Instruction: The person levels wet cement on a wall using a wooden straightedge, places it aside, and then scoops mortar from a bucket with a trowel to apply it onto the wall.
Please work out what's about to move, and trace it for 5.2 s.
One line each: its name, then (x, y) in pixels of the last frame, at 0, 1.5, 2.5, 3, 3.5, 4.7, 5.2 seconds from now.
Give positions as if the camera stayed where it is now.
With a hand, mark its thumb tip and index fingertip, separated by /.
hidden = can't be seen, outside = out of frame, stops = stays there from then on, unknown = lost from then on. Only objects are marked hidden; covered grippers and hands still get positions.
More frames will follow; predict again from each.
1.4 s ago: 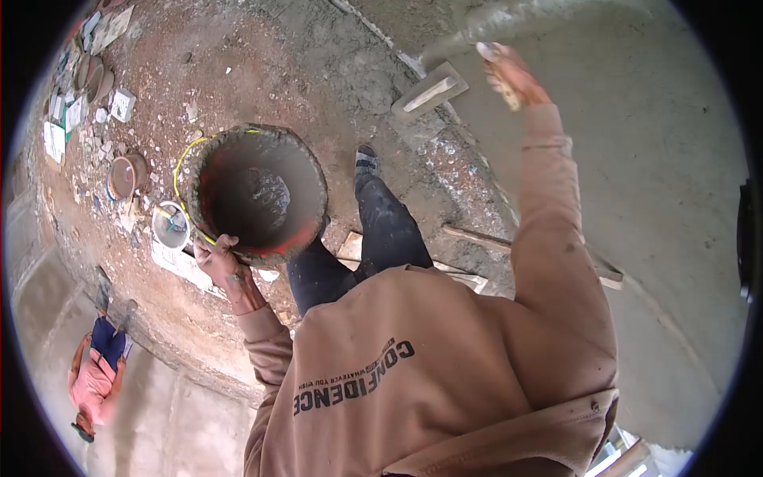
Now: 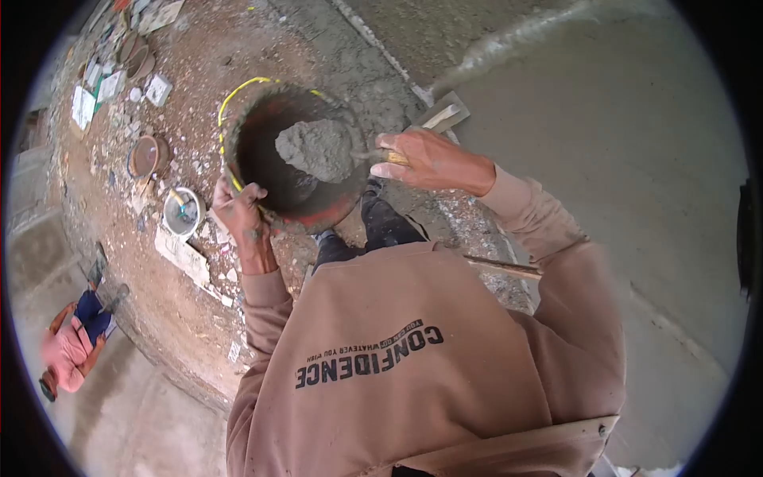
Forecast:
mortar-coated orange bucket with yellow handle: (296, 155) (274, 203) (272, 196) (275, 259) (280, 246) (283, 168) (277, 193)
pointed trowel with wooden handle: (355, 154) (299, 222) (565, 40) (301, 231) (304, 255) (509, 29) (444, 31)
left hand: (254, 187)/(242, 179) (242, 224)/(231, 217) (240, 229)/(225, 228) (257, 276)/(241, 245) (248, 257)/(232, 262) (243, 206)/(225, 210) (242, 229)/(226, 226)
right hand: (382, 169)/(386, 147) (312, 238)/(316, 213) (571, 58)/(564, 66) (318, 249)/(315, 235) (316, 271)/(319, 251) (504, 55)/(519, 42) (439, 58)/(446, 44)

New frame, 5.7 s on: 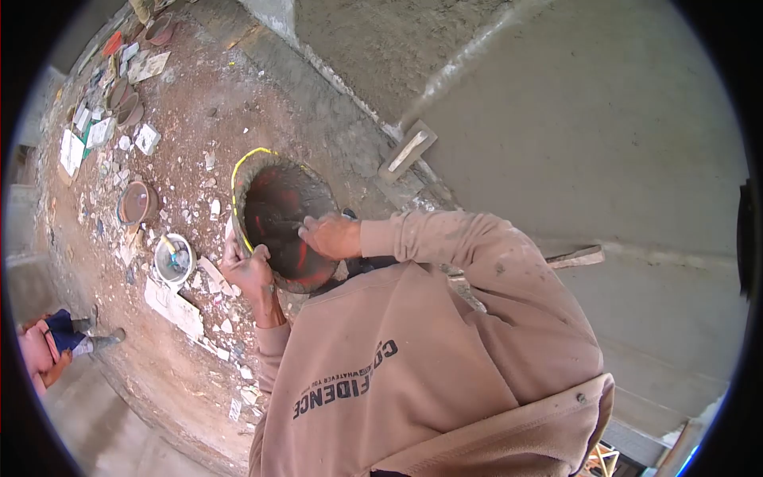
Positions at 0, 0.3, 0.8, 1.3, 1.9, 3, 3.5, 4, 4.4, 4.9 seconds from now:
mortar-coated orange bucket with yellow handle: (284, 222) (261, 243) (263, 191) (250, 190) (286, 227) (268, 230) (227, 210) (240, 227) (272, 246) (260, 266)
pointed trowel with wooden handle: (296, 227) (299, 224) (291, 196) (368, 53) (301, 189) (292, 257) (212, 92) (493, 69) (286, 229) (267, 240)
left hand: (261, 248)/(248, 226) (271, 265)/(261, 249) (229, 219)/(214, 215) (223, 211)/(208, 212) (251, 254)/(240, 233) (234, 261)/(219, 239) (190, 237)/(171, 241) (208, 257)/(191, 262) (243, 280)/(228, 257) (230, 283)/(216, 243)
right hand: (311, 236)/(308, 227) (305, 240)/(307, 227) (311, 210)/(313, 189) (381, 44)/(381, 57) (326, 218)/(318, 203) (305, 271)/(311, 252) (258, 87)/(258, 64) (493, 79)/(486, 83) (304, 248)/(304, 239) (283, 263)/(286, 254)

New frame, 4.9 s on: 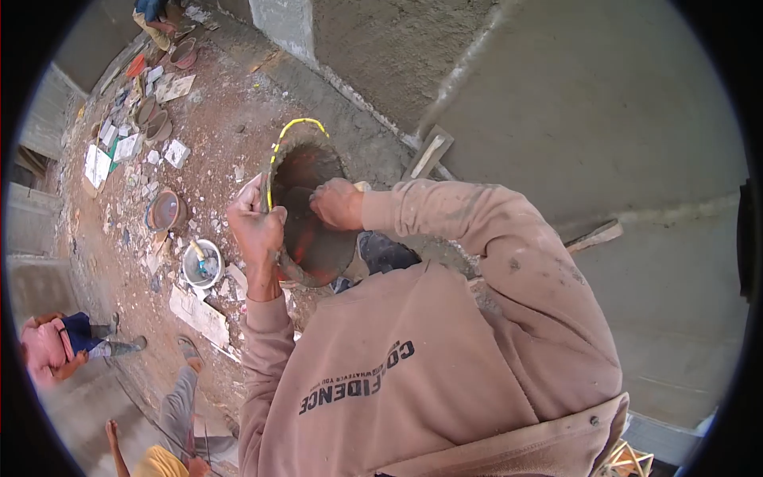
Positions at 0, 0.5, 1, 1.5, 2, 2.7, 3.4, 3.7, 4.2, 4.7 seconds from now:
mortar-coated orange bucket with yellow handle: (306, 205) (318, 177) (254, 248) (259, 332) (293, 357) (227, 377) (240, 326) stops
pointed trowel with wooden handle: (310, 197) (323, 170) (327, 60) (450, 12) (439, 110) (418, 237) (423, 269) (421, 251) hidden hidden
left hand: (279, 211)/(271, 174) (276, 155)/(262, 152) (238, 196)/(225, 198) (265, 327)/(262, 324) (294, 356)/(292, 351) (244, 399)/(240, 398) (281, 334)/(279, 332) (266, 319)/(267, 322) (308, 330)/(308, 336) (288, 296)/(289, 300)
right hand: (323, 218)/(326, 212) (337, 176)/(341, 170) (347, 49)/(347, 56) (446, 20)/(445, 26) (443, 300)/(448, 301) (423, 254)/(436, 253) (430, 288)/(434, 286) (424, 270)/(430, 271) (438, 285)/(443, 283) (454, 243)/(458, 243)

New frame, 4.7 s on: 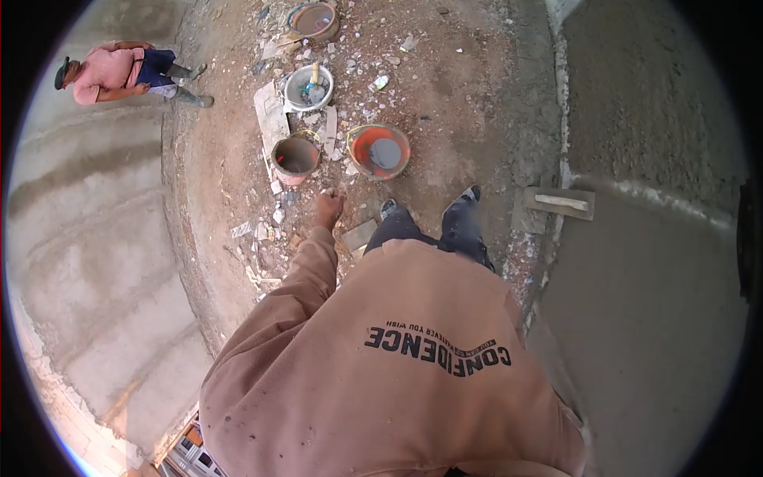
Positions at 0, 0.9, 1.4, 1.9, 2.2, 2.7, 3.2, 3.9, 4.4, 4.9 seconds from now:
mortar-coated orange bucket with yellow handle: (294, 160) (294, 160) (300, 152) (347, 121) (431, 98) (494, 108) (490, 116) (512, 112) (509, 109) (507, 108)
pointed trowel with wooden handle: hidden (398, 195) (445, 191) (516, 221) (512, 193) (509, 188) (513, 175) (539, 147) (513, 191) (526, 178)
left hand: (342, 196)/(340, 199) (297, 184)/(296, 188) (285, 168)/(285, 167) (318, 114)/(316, 113) (415, 97)/(410, 97) (478, 120)/(479, 123) (479, 102)/(475, 101) (503, 103)/(500, 100) (498, 100)/(496, 98) (496, 100)/(494, 98)
right hand: (496, 293)/(500, 295) (398, 212)/(402, 213) (437, 201)/(439, 206) (511, 226)/(512, 230) (510, 198)/(508, 205) (504, 191)/(502, 196) (512, 175)/(508, 179) (527, 157)/(531, 158) (506, 191)/(503, 192) (523, 176)/(521, 180)

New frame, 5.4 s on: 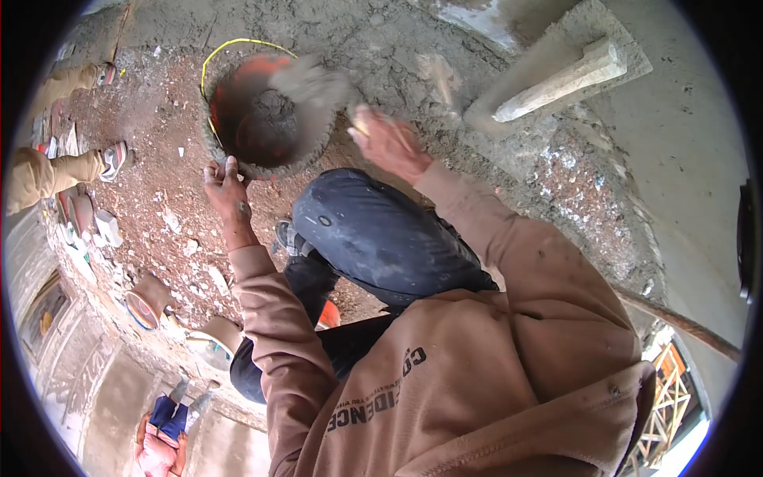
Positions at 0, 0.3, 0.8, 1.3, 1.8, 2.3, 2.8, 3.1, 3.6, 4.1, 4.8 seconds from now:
mortar-coated orange bucket with yellow handle: (269, 113) (255, 123) (260, 120) (263, 117) (252, 136) (251, 133) (250, 128) (251, 129) (249, 127) (247, 146) (246, 145)
pointed trowel with wooden handle: (336, 98) (442, 119) (406, 81) (393, 43) (423, 101) (353, 93) (368, 91) (334, 34) (284, 63) (351, 70) (282, 73)
left hand: (233, 159)/(227, 162) (222, 173)/(215, 174) (230, 169)/(224, 170) (231, 161)/(224, 163) (230, 190)/(225, 194) (227, 185)/(220, 188) (226, 180)/(221, 183) (226, 183)/(220, 182) (226, 179)/(221, 178) (227, 201)/(225, 203) (225, 199)/(223, 204)
right hand: (361, 130)/(367, 117) (421, 145)/(431, 138) (390, 97)/(399, 93) (371, 63)/(386, 61) (411, 125)/(427, 113) (357, 113)/(366, 103) (355, 103)/(362, 105) (326, 41)/(333, 41) (302, 88)/(305, 61) (338, 87)/(346, 87) (299, 110)/(303, 87)

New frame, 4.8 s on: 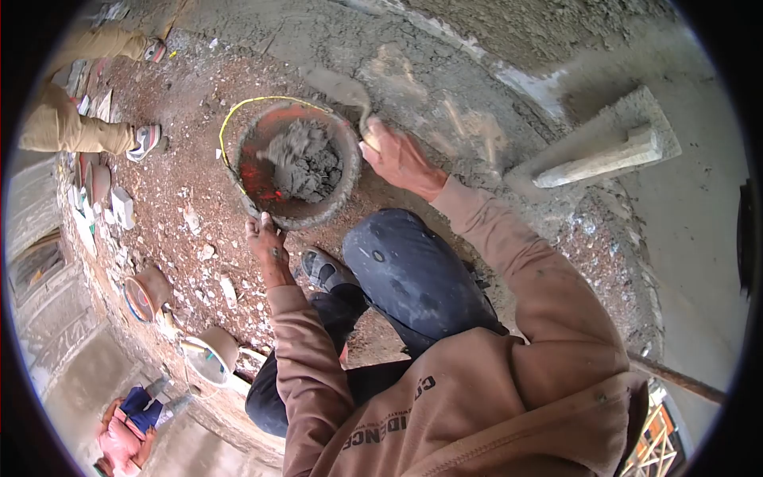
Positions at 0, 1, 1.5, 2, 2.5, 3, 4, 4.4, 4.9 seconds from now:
pointed trowel with wooden handle: (359, 103) (386, 86) (491, 150) (436, 88) (409, 88) (362, 50) (337, 62) (377, 58) (322, 41)
right hand: (370, 144)/(376, 122) (381, 99)/(387, 85) (456, 151)/(465, 154) (393, 98)/(408, 96) (394, 89)/(393, 97) (357, 59)/(358, 65) (335, 81)/(337, 75) (363, 73)/(370, 73) (318, 41)/(322, 47)

